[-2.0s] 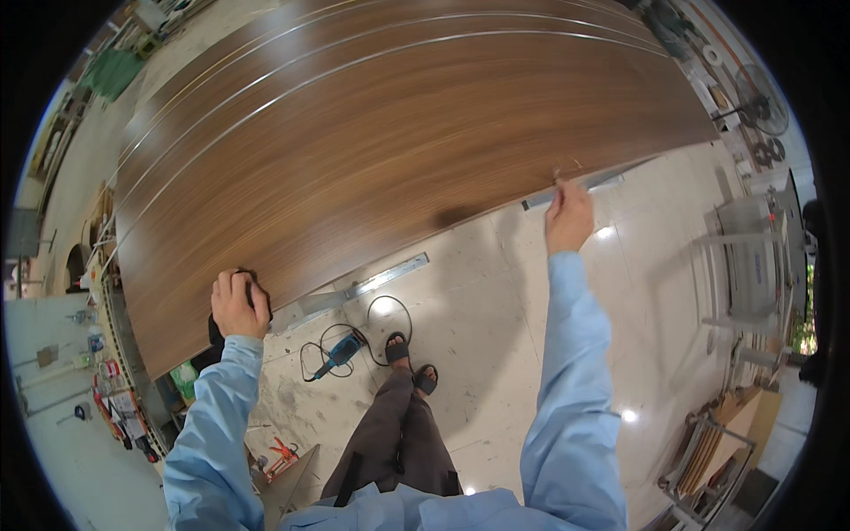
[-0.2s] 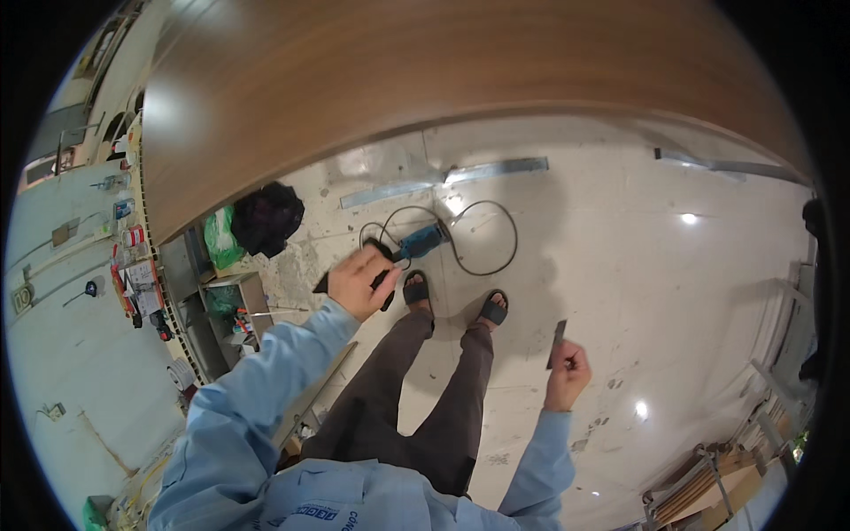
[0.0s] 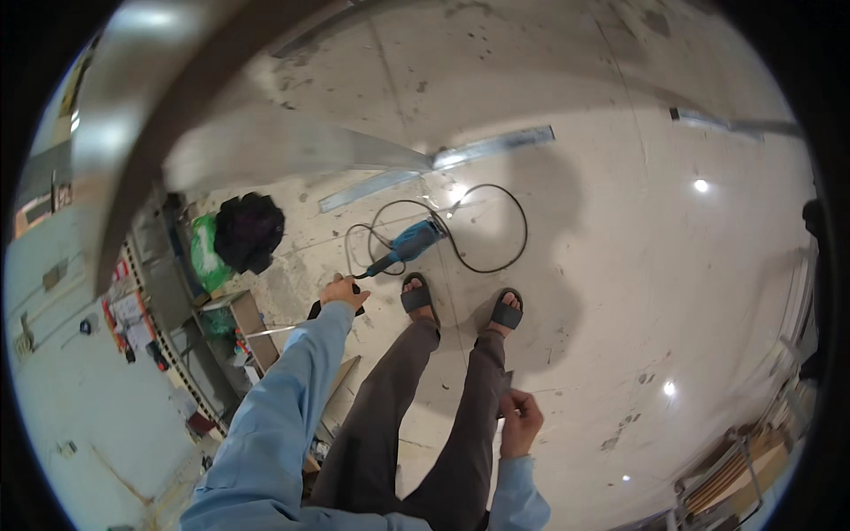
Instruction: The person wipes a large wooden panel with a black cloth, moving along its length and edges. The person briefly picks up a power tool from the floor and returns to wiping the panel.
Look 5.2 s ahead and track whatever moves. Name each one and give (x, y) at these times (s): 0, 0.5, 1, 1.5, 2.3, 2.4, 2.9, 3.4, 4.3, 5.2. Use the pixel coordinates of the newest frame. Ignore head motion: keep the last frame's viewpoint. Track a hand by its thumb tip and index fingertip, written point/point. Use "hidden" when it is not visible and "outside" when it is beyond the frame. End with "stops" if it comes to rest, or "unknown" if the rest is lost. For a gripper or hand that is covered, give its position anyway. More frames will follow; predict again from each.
black cloth: (319, 309) (415, 302) (416, 454) outside (315, 509) (309, 510) (349, 472) (350, 489) (396, 443) (341, 521)
small metal scraper blade: (506, 389) (496, 392) (612, 345) hidden hidden hidden (420, 479) (429, 469) (508, 471) hidden
blue corded power tool: (410, 243) (419, 263) (389, 433) outside (297, 519) stops
grey metal cabinet door: (337, 385) (337, 385) (337, 385) (337, 385) (337, 385) (337, 385) (337, 385) (337, 385) (337, 385) (120, 439)
left hand: (368, 294)/(353, 284) (416, 288)/(400, 286) (407, 442)/(401, 441) outside (298, 516)/(313, 517) (296, 525)/(311, 519) (331, 480)/(339, 489) (343, 494)/(345, 496) (388, 445)/(394, 441) (331, 518)/(328, 508)
right hand: (503, 400)/(506, 395) (494, 403)/(499, 400) (609, 347)/(608, 344) (394, 377)/(395, 371) (467, 481)/(472, 475) (474, 491)/(479, 485) (418, 479)/(424, 474) (427, 472)/(430, 468) (501, 462)/(508, 459) (186, 440)/(187, 438)

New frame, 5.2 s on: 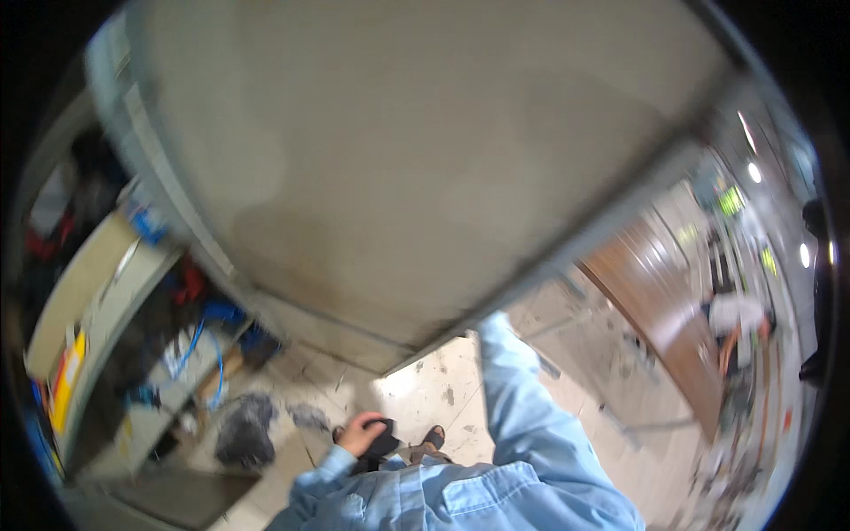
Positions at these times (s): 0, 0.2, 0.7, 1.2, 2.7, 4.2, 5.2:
black cloth: (382, 439) (426, 428) (436, 398) (482, 236) hidden hidden hidden
small metal scraper blade: hidden hidden (487, 303) (609, 358) (643, 348) (649, 358) (658, 378)
grey metal cabinet door: (412, 159) (304, 118) (302, 326) hidden hidden hidden hidden
left hand: (383, 428)/(383, 419) (429, 419)/(425, 406) (434, 373)/(432, 368) (485, 220)/(479, 222) (529, 200)/(513, 198) stops
right hand: (478, 273)/(479, 274) (422, 267)/(423, 264) (482, 311)/(483, 305) (606, 363)/(606, 364) (639, 353)/(642, 348) (645, 356)/(645, 358) (655, 379)/(654, 380)

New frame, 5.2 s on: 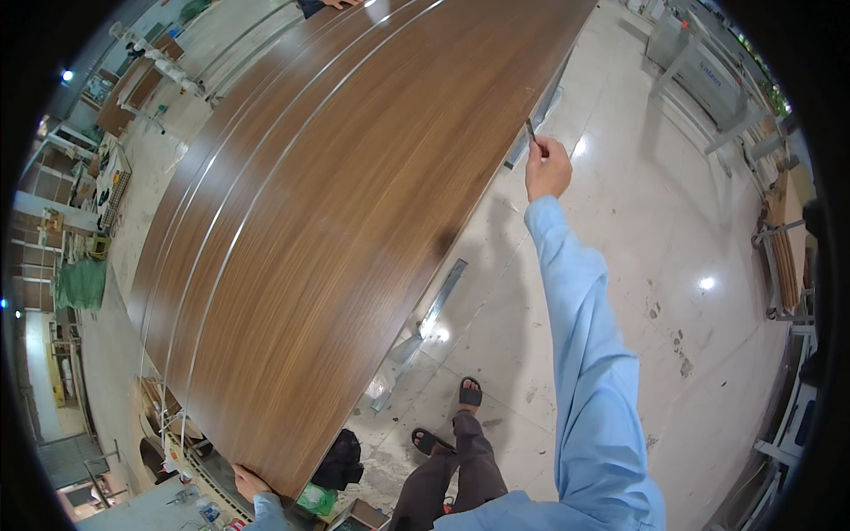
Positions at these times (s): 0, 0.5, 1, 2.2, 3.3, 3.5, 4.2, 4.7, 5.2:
black cloth: hidden hidden hidden hidden (282, 482) (293, 493) (301, 498) (298, 497) (305, 498)
small metal scraper blade: (531, 133) (503, 170) (467, 198) (380, 373) hidden hidden hidden (359, 405) (358, 400)
left hand: (230, 463)/(236, 464) (232, 465)/(239, 468) (237, 462)/(242, 463) (228, 443)/(241, 450) (226, 439)/(238, 445) (228, 441)/(240, 445) (229, 439)/(242, 443) (229, 440)/(243, 444) (231, 436)/(247, 434)
right hand: (534, 145)/(535, 144) (514, 194)/(512, 186) (482, 221)/(472, 215) (406, 370)/(401, 370) (434, 329)/(427, 324) (412, 344)/(405, 339) (372, 422)/(357, 420) (371, 421)/(368, 423) (382, 411)/(372, 410)

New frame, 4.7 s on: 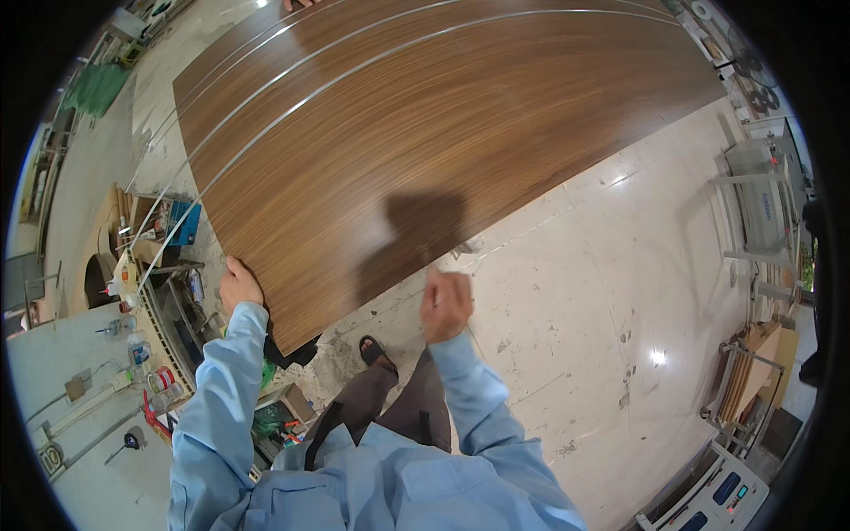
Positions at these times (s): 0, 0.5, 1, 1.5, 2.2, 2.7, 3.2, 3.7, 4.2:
black cloth: (276, 350) (285, 353) (284, 353) (287, 353) (287, 339) (284, 315) (281, 291) (307, 412) (304, 392)
small metal scraper blade: (428, 259) (436, 251) (414, 266) hidden hidden hidden (349, 314) (345, 328) (339, 336)
left hand: (229, 255)/(235, 269) (236, 250)/(247, 258) (236, 252)/(244, 257) (233, 251)/(244, 260) (241, 247)/(252, 255) (241, 246)/(254, 255) (251, 266)/(263, 270) (288, 391)/(293, 396) (287, 373)/(291, 380)
right hand: (430, 280)/(430, 280) (454, 272)/(449, 265) (434, 284)/(428, 277) (438, 281)/(433, 273) (417, 288)/(414, 282) (396, 289)/(394, 289) (354, 320)/(351, 317) (348, 331)/(341, 325) (341, 339)/(337, 335)

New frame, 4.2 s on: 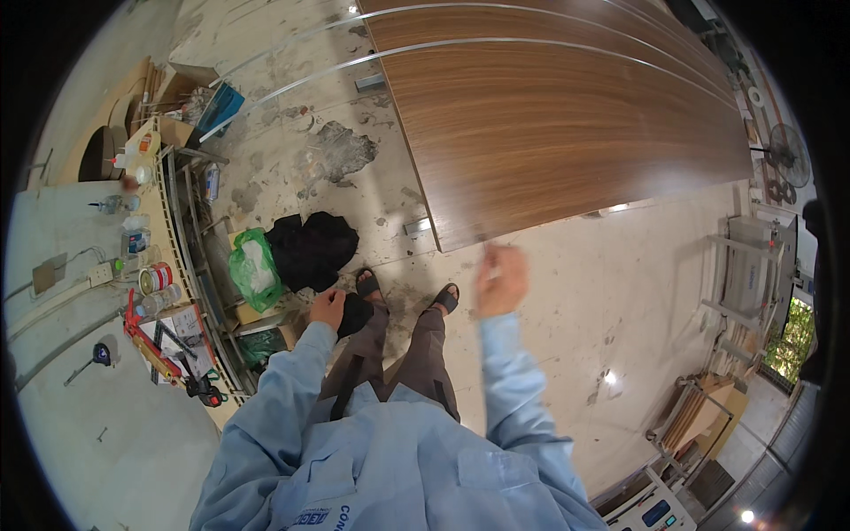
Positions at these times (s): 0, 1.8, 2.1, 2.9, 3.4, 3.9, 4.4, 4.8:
black cloth: (353, 315) (369, 221) (360, 217) (359, 225) (354, 230) (358, 218) (398, 188) (368, 281)
small metal scraper blade: (487, 250) (624, 194) (495, 241) (524, 222) (630, 200) (618, 203) (555, 213) (542, 216)
left hand: (341, 290)/(339, 299) (418, 171)/(388, 177) (404, 172)/(369, 175) (394, 173)/(376, 180) (389, 172)/(361, 179) (393, 173)/(371, 177) (414, 172)/(398, 177) (341, 259)/(353, 264)
right hand: (486, 253)/(488, 248) (617, 211)/(620, 204) (530, 246)/(528, 236) (540, 234)/(542, 236) (621, 207)/(622, 208) (612, 213)/(614, 209) (558, 226)/(557, 215) (527, 233)/(527, 226)

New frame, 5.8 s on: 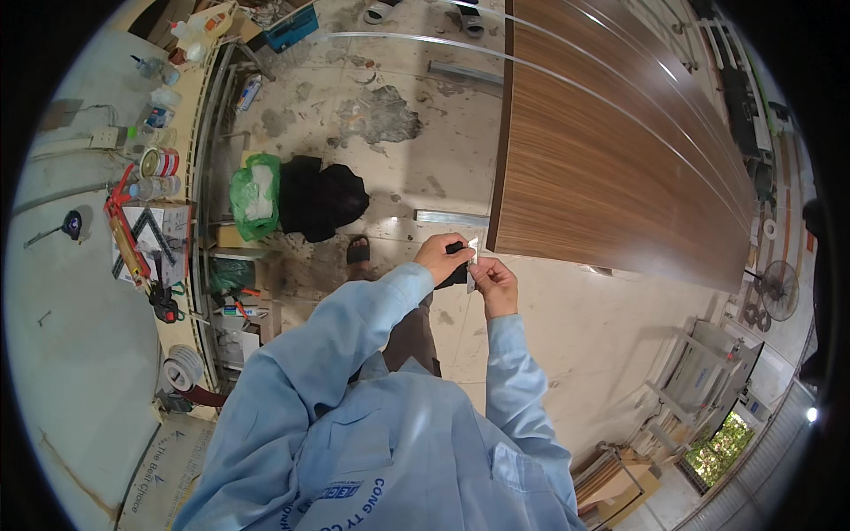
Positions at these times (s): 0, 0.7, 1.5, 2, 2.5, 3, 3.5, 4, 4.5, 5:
black cloth: (454, 267) (456, 254) (457, 264) (469, 246) (457, 255) (461, 255) (455, 249) (466, 262) (476, 252) (484, 269)
small metal scraper blade: (471, 263) (470, 250) (474, 254) (481, 254) (475, 250) (476, 249) (469, 248) (490, 257) (520, 125) (516, 98)
left hand: (469, 253)/(462, 251) (473, 241)/(462, 237) (474, 250)/(464, 247) (481, 240)/(471, 235) (475, 245)/(465, 242) (476, 244)/(466, 241) (474, 237)/(466, 233) (484, 252)/(471, 248) (497, 238)/(477, 225) (479, 236)/(469, 225)
right hand: (471, 266)/(471, 263) (479, 262)/(472, 266) (489, 264)/(483, 268) (482, 263)/(474, 264) (481, 262)/(473, 261) (483, 263)/(476, 264) (480, 261)/(472, 261) (497, 266)/(491, 268) (534, 139)/(534, 132) (528, 132)/(521, 121)

